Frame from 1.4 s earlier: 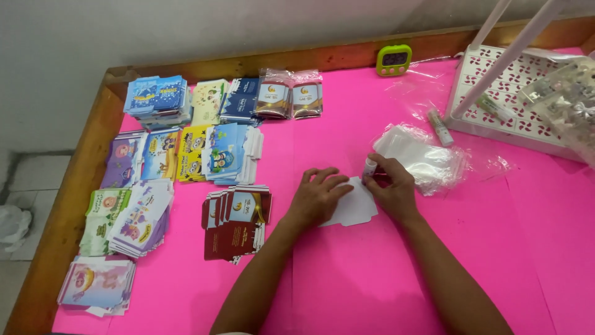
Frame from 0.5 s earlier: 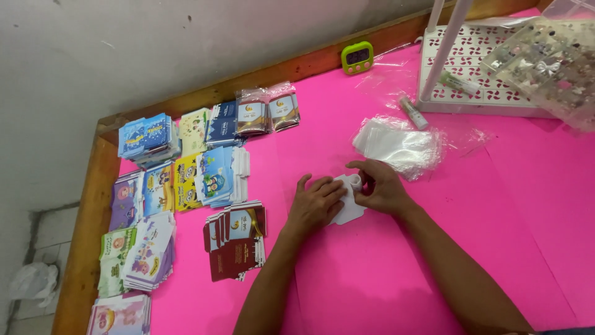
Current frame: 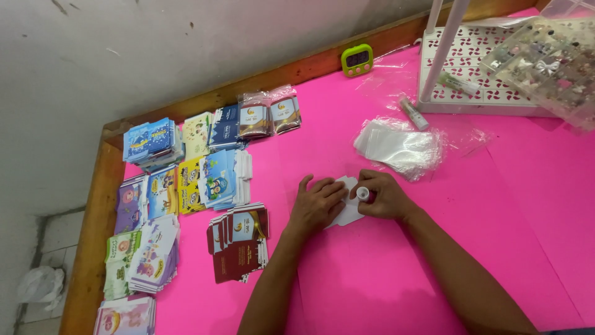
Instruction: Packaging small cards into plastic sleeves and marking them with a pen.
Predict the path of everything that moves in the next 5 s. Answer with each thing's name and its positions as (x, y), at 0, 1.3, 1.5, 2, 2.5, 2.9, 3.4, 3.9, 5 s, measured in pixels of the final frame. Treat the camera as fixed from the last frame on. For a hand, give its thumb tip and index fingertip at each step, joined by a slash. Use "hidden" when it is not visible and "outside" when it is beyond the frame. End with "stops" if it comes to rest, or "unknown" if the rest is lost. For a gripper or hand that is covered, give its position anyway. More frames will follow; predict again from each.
purple and white glue stick: (364, 195) (362, 161) stops
maroon paper envelope with white inside: (344, 203) (333, 202) (334, 202) (333, 202) (328, 199) (325, 196) stops
left hand: (342, 200)/(348, 190) (334, 201)/(341, 184) (331, 207)/(344, 182) (332, 205)/(345, 182) (330, 202)/(339, 181) (328, 194)/(332, 181) (329, 196)/(336, 180) (323, 196)/(332, 172) (330, 193)/(339, 175)
right hand: (361, 202)/(358, 199) (360, 171)/(369, 146) (360, 170)/(372, 144) (362, 174)/(367, 151) (355, 181)/(360, 182) (347, 196)/(352, 187) (345, 195)/(349, 183) (352, 193)/(346, 180) (340, 200)/(340, 200)

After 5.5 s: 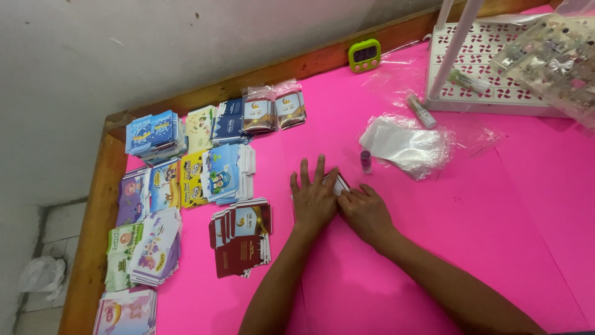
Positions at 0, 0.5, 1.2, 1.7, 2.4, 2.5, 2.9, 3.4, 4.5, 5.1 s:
left hand: (329, 190)/(336, 169) (325, 195)/(322, 175) (317, 187)/(326, 176) (315, 187)/(322, 180) (317, 193)/(316, 180) (316, 193)/(310, 175) (309, 192)/(301, 171) (299, 175)/(294, 156) (320, 179)/(319, 159) (327, 178)/(318, 153)
right hand: (345, 203)/(344, 202) (345, 203)/(344, 202) (347, 193)/(341, 186) (346, 198)/(333, 184) stops

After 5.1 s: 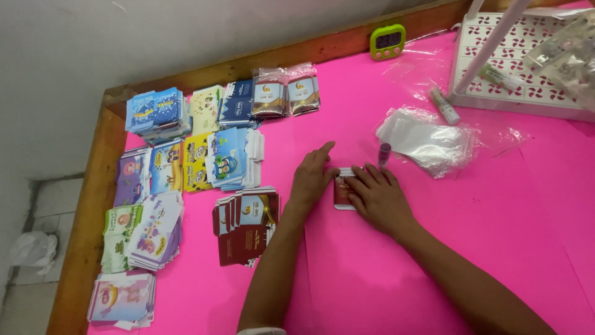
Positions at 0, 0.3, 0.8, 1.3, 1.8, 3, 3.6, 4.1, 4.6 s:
maroon paper envelope with white inside: (347, 189) (346, 188) (345, 188) (346, 188) (346, 182) (345, 177) stops
clear plastic sleeve: hidden hidden hidden hidden hidden (413, 142) (393, 161) (340, 195) (348, 199)
left hand: (340, 169)/(332, 143) (338, 181)/(335, 142) (335, 200)/(340, 151) (335, 203)/(341, 156) (328, 177)/(315, 139) (337, 178)/(332, 145) (338, 179)/(345, 168) (337, 175)/(342, 168) (338, 178)/(340, 173)
right hand: (349, 196)/(347, 178) (350, 194)/(349, 176) (349, 197)/(349, 176) (349, 197)/(349, 175) (357, 188)/(363, 169) (410, 165)/(404, 153) (381, 174)/(374, 174) (350, 211)/(345, 204) (358, 192)/(359, 182)

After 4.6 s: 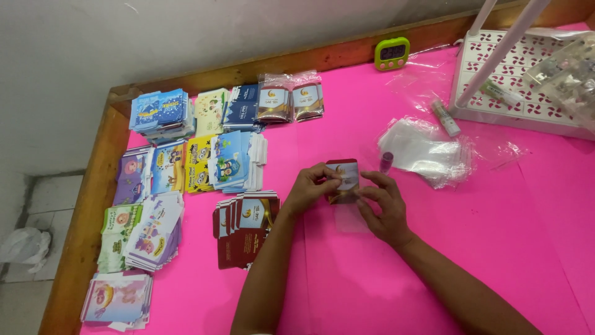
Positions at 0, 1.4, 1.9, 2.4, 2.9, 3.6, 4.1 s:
maroon paper envelope with white inside: (343, 181) (338, 164) (333, 179) (331, 183) (342, 180) (347, 183) (349, 184)
clear plastic sleeve: (350, 205) (353, 211) (356, 213) (358, 217) (356, 210) (354, 204) (355, 202)
left hand: (340, 184)/(341, 178) (325, 170)/(329, 156) (329, 174)/(324, 153) (326, 173)/(323, 158) (333, 175)/(336, 152) (331, 168)/(337, 162) (341, 180)/(339, 162)
right hand: (360, 198)/(361, 188) (352, 197)/(356, 181) (352, 198)/(352, 184) (352, 196)/(350, 190) (356, 189)/(355, 184) (355, 200)/(361, 172) (353, 197)/(360, 171)

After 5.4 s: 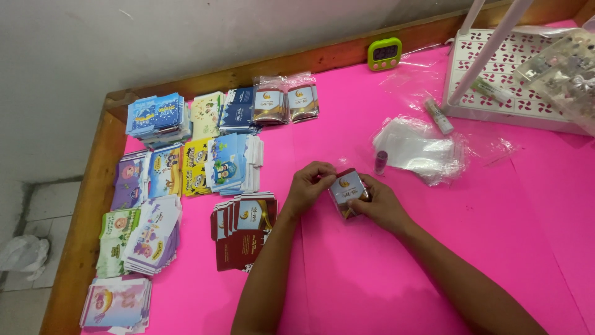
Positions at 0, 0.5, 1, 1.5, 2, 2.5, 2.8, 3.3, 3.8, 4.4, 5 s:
maroon paper envelope with white inside: (349, 193) (352, 196) (353, 197) (350, 193) (348, 191) (349, 194) (336, 195) (335, 190) (343, 175) (317, 130) (303, 101)
clear plastic sleeve: (349, 191) (350, 192) (351, 191) (348, 187) (347, 185) (347, 189) (336, 190) (335, 184) (344, 170) (319, 126) (302, 97)
left hand: (335, 176)/(335, 173) (335, 177)/(336, 173) (338, 179)/(341, 174) (335, 179)/(336, 175) (339, 184)/(339, 166) (338, 185)/(343, 173) (327, 182)/(327, 154) (328, 179)/(322, 147) (331, 188)/(326, 147) (305, 139)/(311, 133) (304, 115)/(305, 110)
right hand: (350, 204)/(348, 176) (351, 199)/(345, 185) (349, 202)/(341, 186) (349, 199)/(341, 184) (349, 200)/(340, 186) (351, 202)/(342, 187) (354, 200)/(345, 188) (349, 196)/(345, 186) (353, 191)/(351, 180) (346, 190)/(343, 180) (347, 189)/(343, 182)

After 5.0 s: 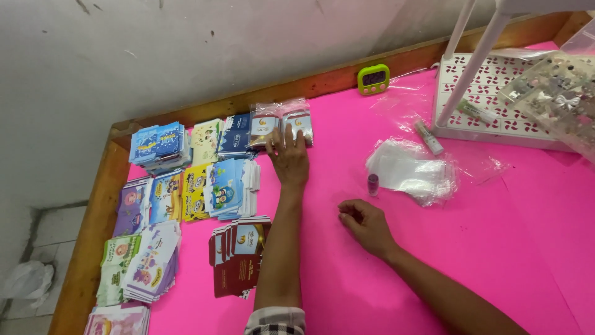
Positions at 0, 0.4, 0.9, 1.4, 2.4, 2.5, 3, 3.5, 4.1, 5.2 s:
purple and white glue stick: (373, 184) (373, 184) (373, 184) (373, 184) (367, 188) (364, 188) (359, 191) (350, 198) (341, 201) (363, 193)
maroon paper envelope with white inside: (245, 255) (245, 255) (245, 255) (250, 258) (342, 225) (342, 225) (336, 224) (334, 227) stops
left hand: (299, 141)/(299, 136) (319, 147)/(309, 141) (301, 165)/(302, 162) (285, 237)/(270, 214) (333, 199)/(341, 182) (335, 199)/(345, 184) (328, 214)/(326, 181) (331, 215)/(312, 173) (338, 217)/(318, 172) (337, 216)/(340, 203)
right hand: (343, 215)/(339, 208) (343, 216)/(338, 209) (343, 216)/(340, 209) (372, 203)/(369, 204) (373, 193)/(370, 177) (370, 194)/(366, 179) (360, 197)/(371, 177) (348, 204)/(360, 189) (342, 207)/(347, 191) (360, 197)/(364, 179)

